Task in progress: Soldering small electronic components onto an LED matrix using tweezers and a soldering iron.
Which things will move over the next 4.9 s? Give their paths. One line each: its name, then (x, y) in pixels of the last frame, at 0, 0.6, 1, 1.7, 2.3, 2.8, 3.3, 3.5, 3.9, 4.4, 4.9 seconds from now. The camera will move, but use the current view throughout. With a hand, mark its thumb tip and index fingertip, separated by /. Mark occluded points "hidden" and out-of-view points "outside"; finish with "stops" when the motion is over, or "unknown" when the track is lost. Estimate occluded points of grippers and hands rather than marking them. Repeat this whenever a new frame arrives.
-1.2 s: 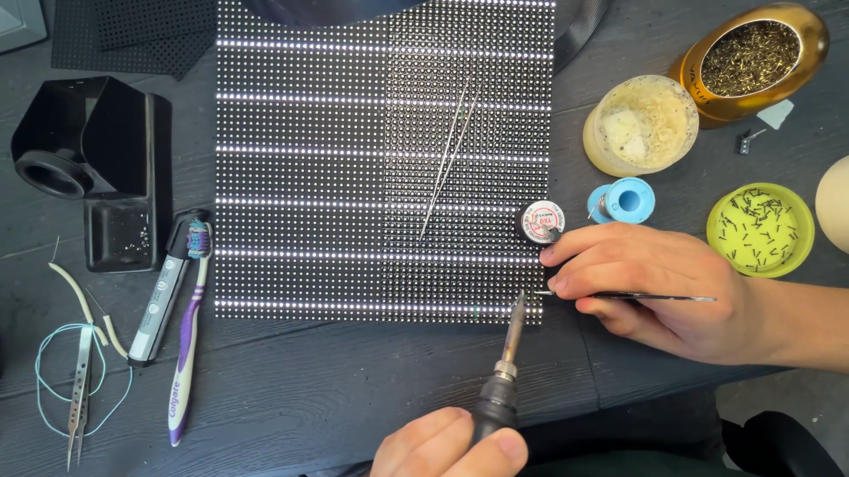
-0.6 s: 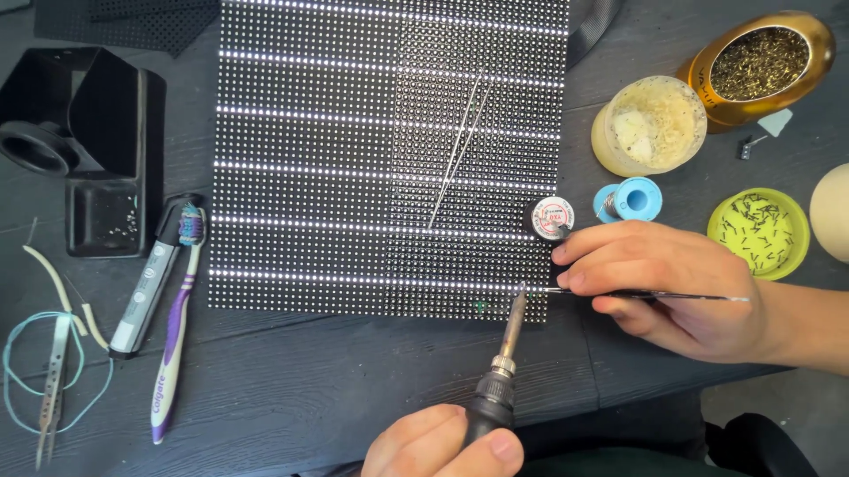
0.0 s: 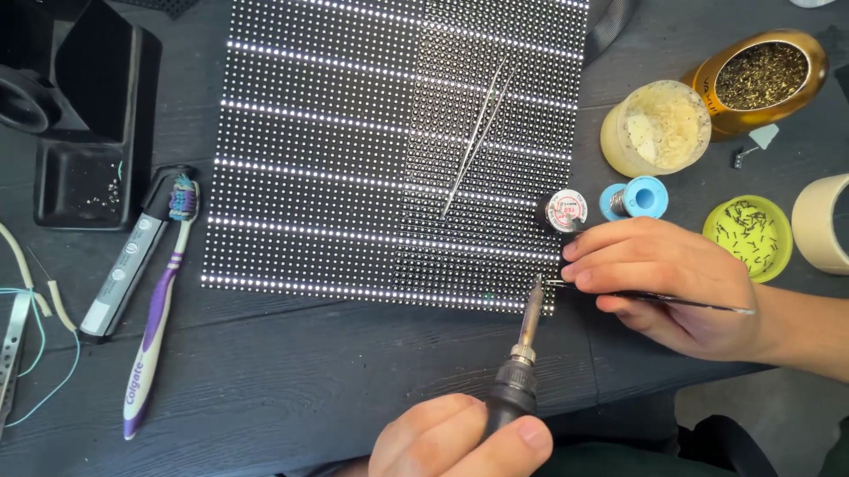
black curved-tip tweezers: (651, 297) (653, 308) (673, 326) (662, 319) stops
left hand: (515, 444)/(532, 426) (513, 429)/(537, 429) (515, 432)/(539, 431) (525, 429)/(539, 431) (528, 424)/(537, 430) (525, 429)/(540, 433) stops
right hand: (610, 302)/(582, 282) (605, 310)/(582, 288) (628, 323)/(595, 294) (623, 313)/(584, 303) (624, 319)/(582, 305) stops

